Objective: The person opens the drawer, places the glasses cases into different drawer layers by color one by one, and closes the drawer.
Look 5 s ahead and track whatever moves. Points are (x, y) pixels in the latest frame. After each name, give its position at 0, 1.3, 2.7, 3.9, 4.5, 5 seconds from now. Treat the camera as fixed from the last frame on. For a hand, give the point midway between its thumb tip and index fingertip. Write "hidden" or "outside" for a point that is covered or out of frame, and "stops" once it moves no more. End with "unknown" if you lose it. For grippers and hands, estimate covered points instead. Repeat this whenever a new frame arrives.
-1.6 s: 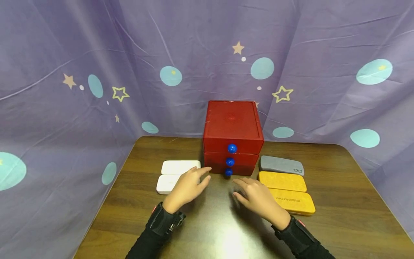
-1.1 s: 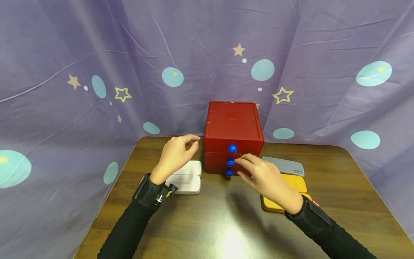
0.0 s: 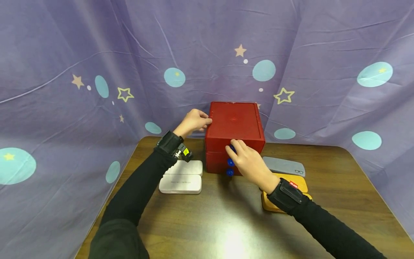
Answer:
red drawer with blue knob: (235, 147) (235, 148) (236, 173) stops
right hand: (234, 151) (233, 152) (234, 179) (240, 173) (283, 129) (286, 138)

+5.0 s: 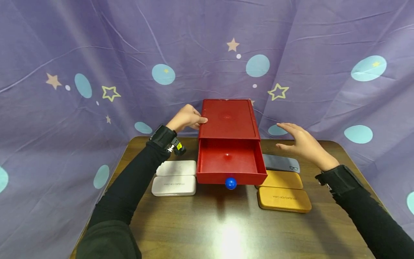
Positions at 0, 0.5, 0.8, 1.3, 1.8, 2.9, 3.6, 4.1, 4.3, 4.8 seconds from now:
right hand: (281, 136) (279, 151) (280, 157) (280, 162) stops

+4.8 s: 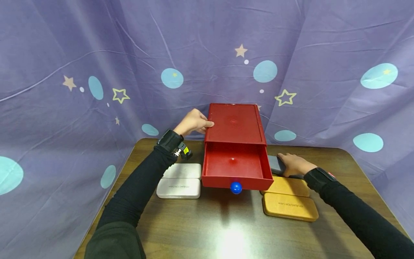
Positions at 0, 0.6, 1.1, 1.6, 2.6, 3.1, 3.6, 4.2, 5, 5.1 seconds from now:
gray glasses case: (284, 167) (286, 157) (290, 142) (292, 127) (256, 129) (238, 142) (231, 153) (231, 160) (231, 164) (231, 163)
right hand: (286, 168) (292, 159) (296, 145) (297, 130) (261, 133) (240, 145) (233, 156) (233, 161) (233, 168) (233, 168)

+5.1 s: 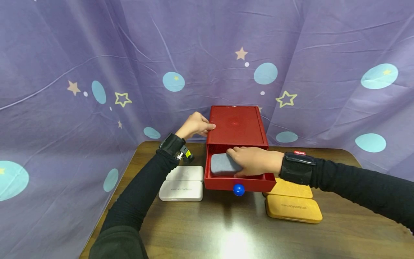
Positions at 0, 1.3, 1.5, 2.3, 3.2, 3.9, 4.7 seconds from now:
gray glasses case: (234, 164) (231, 155) (230, 154) (230, 152) (236, 150) stops
right hand: (235, 169) (241, 157) (240, 156) (236, 159) (237, 157) (242, 162) (238, 181)

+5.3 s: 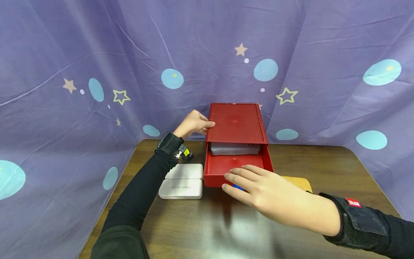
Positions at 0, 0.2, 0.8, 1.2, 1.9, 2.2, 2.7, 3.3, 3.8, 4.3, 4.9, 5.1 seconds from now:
red drawer with blue knob: (239, 179) (239, 179) (239, 179) (239, 178) (239, 179) (239, 178) (239, 174) (238, 163) (237, 153) (237, 149) stops
right hand: (238, 188) (236, 195) (235, 202) (236, 201) (237, 195) (239, 195) (239, 189) (238, 172) (236, 161) (236, 158) stops

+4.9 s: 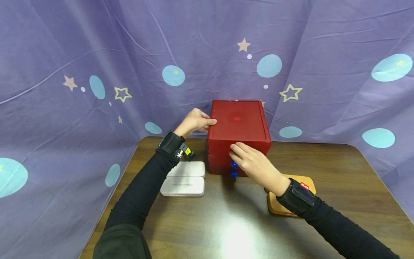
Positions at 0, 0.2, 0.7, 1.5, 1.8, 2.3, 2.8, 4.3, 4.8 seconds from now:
red drawer with blue knob: (234, 161) (234, 161) (234, 161) (234, 161) (234, 161) (236, 160) (236, 161) (237, 176) (237, 183)
right hand: (238, 156) (237, 156) (236, 163) (235, 175) (234, 174) (235, 167) (235, 164) (235, 185) (236, 194)

